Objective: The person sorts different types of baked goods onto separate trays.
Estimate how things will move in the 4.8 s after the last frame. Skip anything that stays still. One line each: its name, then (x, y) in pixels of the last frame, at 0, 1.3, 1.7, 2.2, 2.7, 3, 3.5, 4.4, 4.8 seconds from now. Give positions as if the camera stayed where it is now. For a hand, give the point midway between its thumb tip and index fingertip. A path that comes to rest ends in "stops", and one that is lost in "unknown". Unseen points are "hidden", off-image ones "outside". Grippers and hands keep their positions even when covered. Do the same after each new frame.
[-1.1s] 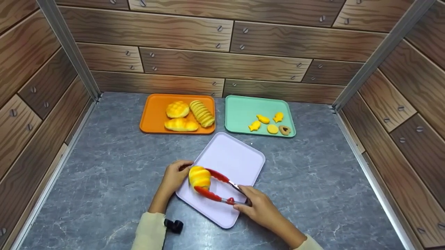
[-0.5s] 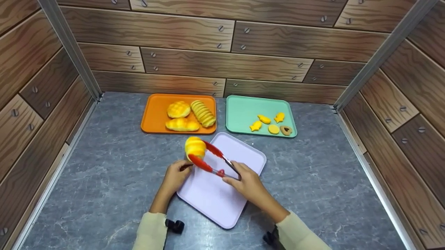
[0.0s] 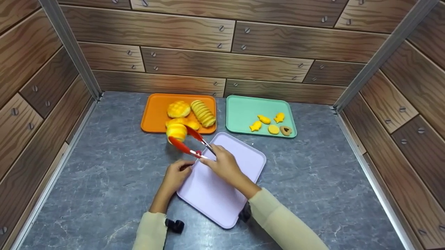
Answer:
small striped yellow bread roll: (177, 132) (153, 115) (157, 119) stops
red-tipped metal tongs: (199, 147) (169, 128) (168, 127) (171, 127) (205, 136) (238, 148) (289, 164) (304, 172) (303, 172)
right hand: (211, 155) (180, 135) (179, 135) (185, 135) (218, 144) (249, 158) (294, 174) (309, 182) (307, 183)

